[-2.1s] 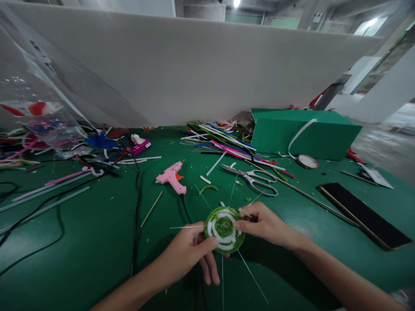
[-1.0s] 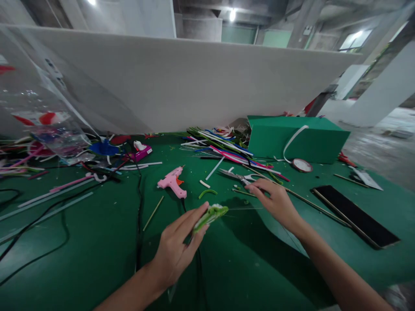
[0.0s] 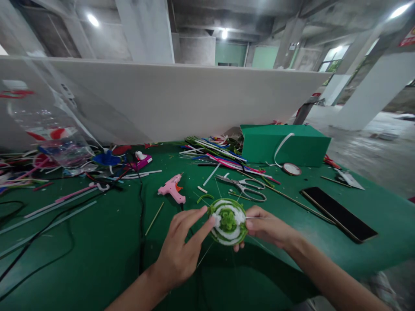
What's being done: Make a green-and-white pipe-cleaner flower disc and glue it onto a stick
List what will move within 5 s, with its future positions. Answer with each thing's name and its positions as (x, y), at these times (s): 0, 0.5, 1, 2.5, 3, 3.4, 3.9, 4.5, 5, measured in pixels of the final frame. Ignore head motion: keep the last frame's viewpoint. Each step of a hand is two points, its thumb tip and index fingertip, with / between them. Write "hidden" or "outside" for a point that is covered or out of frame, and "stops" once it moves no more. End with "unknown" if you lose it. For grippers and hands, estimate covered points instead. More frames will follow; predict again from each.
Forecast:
green-and-white pipe-cleaner flower disc: (228, 222) (218, 210) (209, 215) (197, 206) (199, 211) stops
silver scissors: (240, 184) (240, 184) (239, 183) hidden (230, 199) stops
left hand: (194, 234)/(214, 222) (211, 225)/(217, 224) (206, 230)/(203, 227) (192, 217)/(192, 216) (194, 220)/(192, 219) (195, 221)/(193, 221) (196, 218)/(197, 219) (198, 216)/(201, 218) (197, 214)/(201, 215)
right hand: (246, 225)/(241, 237) (233, 209)/(228, 214) (240, 186)/(238, 188) unknown

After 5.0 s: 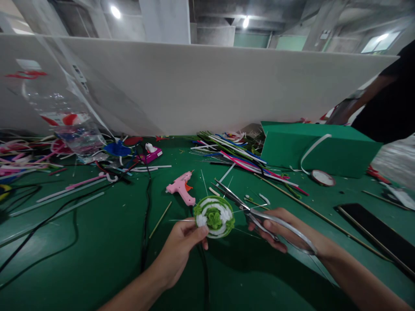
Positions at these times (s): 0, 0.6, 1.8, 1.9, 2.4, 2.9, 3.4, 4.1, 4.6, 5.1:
green-and-white pipe-cleaner flower disc: (214, 218) (214, 216) (216, 220) (216, 219) (216, 221) (217, 221) (217, 220) (221, 226) (235, 247) (233, 246)
silver scissors: (250, 212) (248, 211) (251, 214) (250, 214) (251, 215) (251, 216) (251, 216) (279, 177) (258, 185) (257, 188)
left hand: (210, 226)/(214, 226) (211, 226)/(214, 231) (212, 228)/(215, 233) (211, 227)/(215, 231) (212, 228)/(215, 233) (214, 227)/(218, 233) (214, 226)/(219, 231) (215, 233)/(217, 240) (229, 249)/(229, 263) (229, 246)/(229, 260)
right hand: (262, 223)/(252, 232) (261, 225)/(249, 230) (268, 226)/(249, 230) (268, 226)/(249, 229) (259, 229)/(252, 231) (262, 237)/(254, 235) (262, 235)/(256, 238) (267, 203)/(264, 202) (257, 233)/(257, 223) (248, 233)/(256, 223)

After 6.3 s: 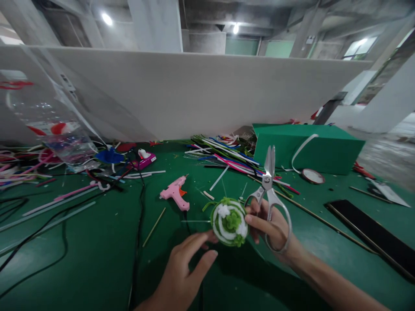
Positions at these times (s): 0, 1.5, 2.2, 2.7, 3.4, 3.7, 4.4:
green-and-white pipe-cleaner flower disc: (230, 223) (210, 224) (221, 243) (222, 244) (206, 223) (202, 222) (210, 229)
silver scissors: (267, 182) (257, 198) (251, 196) (250, 199) (258, 203) (256, 212) (247, 218)
left hand: (212, 249)/(218, 239) (204, 231)/(211, 225) (231, 271)/(229, 255) (230, 275)/(230, 260) (201, 235)/(206, 227) (198, 233)/(202, 221) (205, 240)/(209, 234)
right hand: (246, 217)/(256, 214) (271, 214)/(249, 210) (236, 243)/(236, 225) (236, 246)/(237, 227) (277, 222)/(255, 219) (282, 233)/(256, 228) (271, 242)/(247, 235)

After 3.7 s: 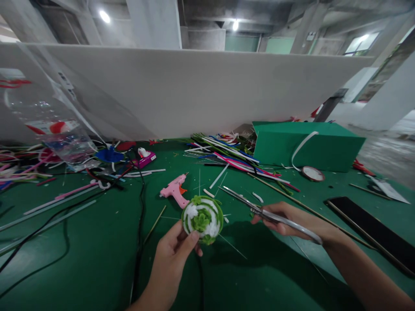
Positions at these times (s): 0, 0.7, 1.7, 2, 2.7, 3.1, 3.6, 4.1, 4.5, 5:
green-and-white pipe-cleaner flower disc: (202, 219) (210, 226) (210, 225) (210, 224) (210, 224) (210, 224) (211, 224) (210, 225) (211, 225) (222, 238)
silver scissors: (256, 209) (247, 215) (246, 213) (246, 215) (243, 216) (242, 214) (244, 215) (244, 215) (244, 216) (258, 185)
left hand: (198, 230)/(202, 218) (205, 237)/(209, 231) (207, 238)/(209, 235) (207, 236)/(210, 229) (207, 238)/(210, 230) (206, 235)/(209, 236) (206, 234)/(209, 227) (207, 235)/(210, 228) (207, 235)/(210, 229) (218, 247)/(217, 255)
right hand: (281, 229)/(255, 225) (271, 238)/(247, 232) (265, 235)/(246, 231) (252, 234)/(249, 235) (246, 238)/(259, 242) (246, 235)/(254, 237) (263, 234)/(242, 229) (259, 233)/(244, 234) (251, 239)/(253, 242) (260, 211)/(252, 207)

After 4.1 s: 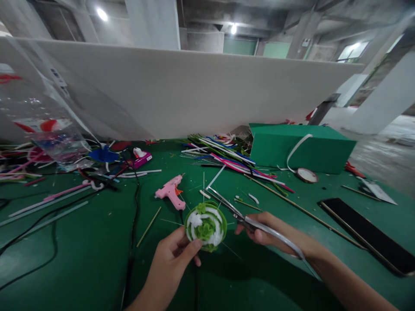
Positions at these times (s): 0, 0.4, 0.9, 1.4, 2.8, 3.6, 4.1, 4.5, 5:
green-and-white pipe-cleaner flower disc: (206, 226) (207, 227) (217, 240) (222, 247) (220, 242) (228, 235) (231, 235) (239, 213) (224, 235)
silver scissors: (239, 217) (240, 218) (254, 186) (255, 188) (250, 191) (253, 186) (251, 186) (265, 182) (258, 189)
left hand: (202, 237)/(205, 230) (202, 237)/(205, 231) (212, 250)/(211, 257) (219, 257)/(218, 260) (221, 267)/(223, 251) (212, 251)/(216, 249) (211, 249)/(216, 258) (203, 233)/(209, 242) (224, 263)/(231, 248)
right hand: (253, 234)/(239, 235) (246, 241)/(248, 244) (255, 212)/(247, 208) (239, 226)/(242, 215) (233, 232)/(238, 219) (238, 228)/(243, 215) (241, 226)/(243, 213) (250, 209)/(253, 202) (238, 231)/(245, 216)

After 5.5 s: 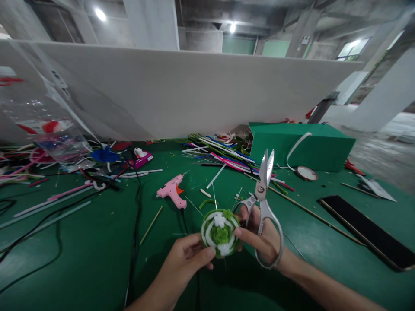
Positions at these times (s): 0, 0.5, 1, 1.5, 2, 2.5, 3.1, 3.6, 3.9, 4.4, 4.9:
green-and-white pipe-cleaner flower disc: (220, 233) (209, 222) (203, 218) (207, 221) stops
silver scissors: (261, 191) (256, 194) (250, 199) (243, 214) (241, 213) stops
left hand: (219, 246)/(223, 241) (204, 233)/(209, 227) (198, 228)/(202, 223) (204, 231)/(207, 235) (204, 231)/(206, 238) (204, 231)/(208, 234) (203, 231)/(209, 231) (203, 229)/(210, 229) (203, 230)/(210, 228) stops
right hand: (237, 230)/(245, 220) (277, 220)/(251, 207) (294, 225)/(250, 220) (293, 254)/(243, 224) (282, 252)/(241, 227) (276, 251)/(241, 226) (254, 232)/(242, 227) (252, 228)/(242, 228) (257, 230)/(241, 227) (256, 230)/(238, 225) (257, 230)/(238, 225)

